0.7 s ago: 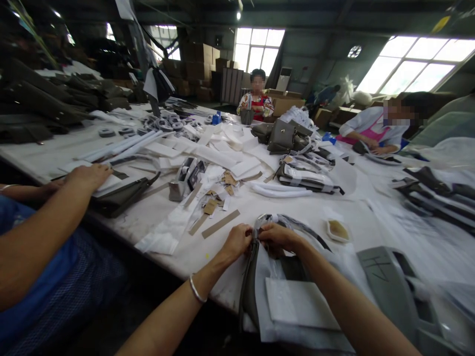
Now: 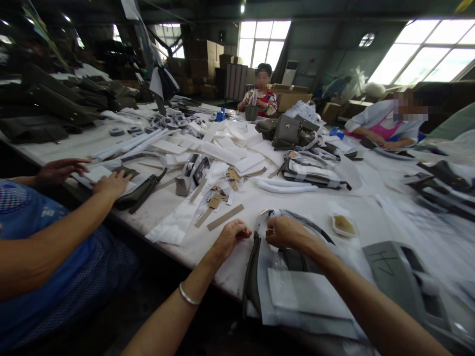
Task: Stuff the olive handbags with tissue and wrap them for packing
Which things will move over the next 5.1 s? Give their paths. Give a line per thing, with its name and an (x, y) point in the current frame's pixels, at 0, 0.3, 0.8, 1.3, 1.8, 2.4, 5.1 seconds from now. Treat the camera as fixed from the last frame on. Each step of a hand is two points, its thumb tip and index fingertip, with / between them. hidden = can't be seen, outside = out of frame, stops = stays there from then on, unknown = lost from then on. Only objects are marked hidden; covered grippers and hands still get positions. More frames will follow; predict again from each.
olive handbag wrapped in white padding: (301, 280) (301, 280) (301, 280) (301, 280) (301, 280) (301, 280) (318, 279)
left hand: (248, 228)/(245, 233) (245, 224)/(242, 229) (244, 223)/(244, 225) (251, 234)/(252, 236) (248, 228)/(246, 223) (246, 227)/(244, 227) (279, 229)/(274, 229)
right hand: (273, 239)/(270, 237) (256, 226)/(259, 233) (245, 230)/(253, 237) (249, 229)/(260, 235) (248, 227)/(253, 231) (246, 229)/(250, 235) unknown

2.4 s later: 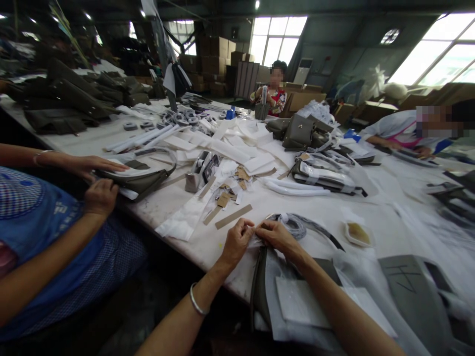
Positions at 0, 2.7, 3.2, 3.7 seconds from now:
olive handbag wrapped in white padding: (308, 289) (337, 292) (347, 256) (379, 186)
left hand: (255, 228)/(253, 227) (293, 233)/(287, 233) (317, 208)/(310, 207) (350, 164)/(351, 149)

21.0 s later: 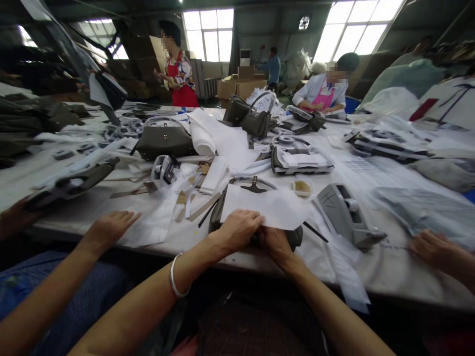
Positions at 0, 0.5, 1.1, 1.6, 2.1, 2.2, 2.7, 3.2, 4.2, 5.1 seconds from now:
white tissue sheet: (266, 208) (260, 208) (257, 208) stops
left hand: (255, 228)/(262, 222) (251, 230)/(253, 227) (244, 231)/(248, 229) (254, 241)/(250, 231) (250, 236)/(247, 235) (250, 237)/(247, 236) (252, 240)/(248, 241) (250, 239)/(250, 236) (249, 246)/(249, 238) (237, 231)/(240, 234)
right hand: (257, 225)/(251, 219) (263, 240)/(257, 236) (252, 224)/(248, 221) (255, 232)/(248, 230) (255, 234)/(251, 235) (255, 235)/(250, 234) (256, 238)/(252, 241) (258, 236)/(254, 239) (258, 243)/(255, 232) (251, 238)/(250, 225)

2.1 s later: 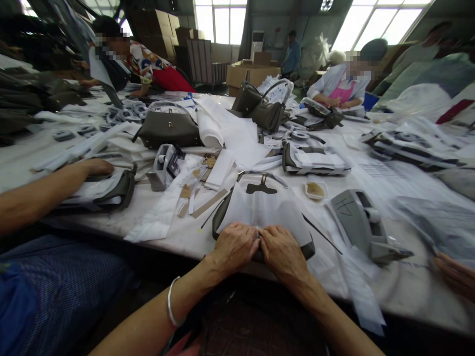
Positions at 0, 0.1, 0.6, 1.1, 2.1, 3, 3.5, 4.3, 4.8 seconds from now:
left hand: (259, 240)/(255, 238) (258, 241)/(255, 239) (260, 245)/(255, 245) (259, 243)/(258, 240) (258, 252)/(257, 242) (245, 234)/(248, 237) (245, 237)/(246, 238) (254, 247)/(251, 234) (252, 242)/(252, 233)
right hand: (264, 238)/(259, 239) (264, 240)/(258, 238) (264, 242)/(260, 245) (267, 240)/(262, 243) (267, 249)/(264, 237) (260, 242)/(259, 228) (254, 252)/(256, 242) (250, 243)/(257, 235) (252, 242)/(258, 232)

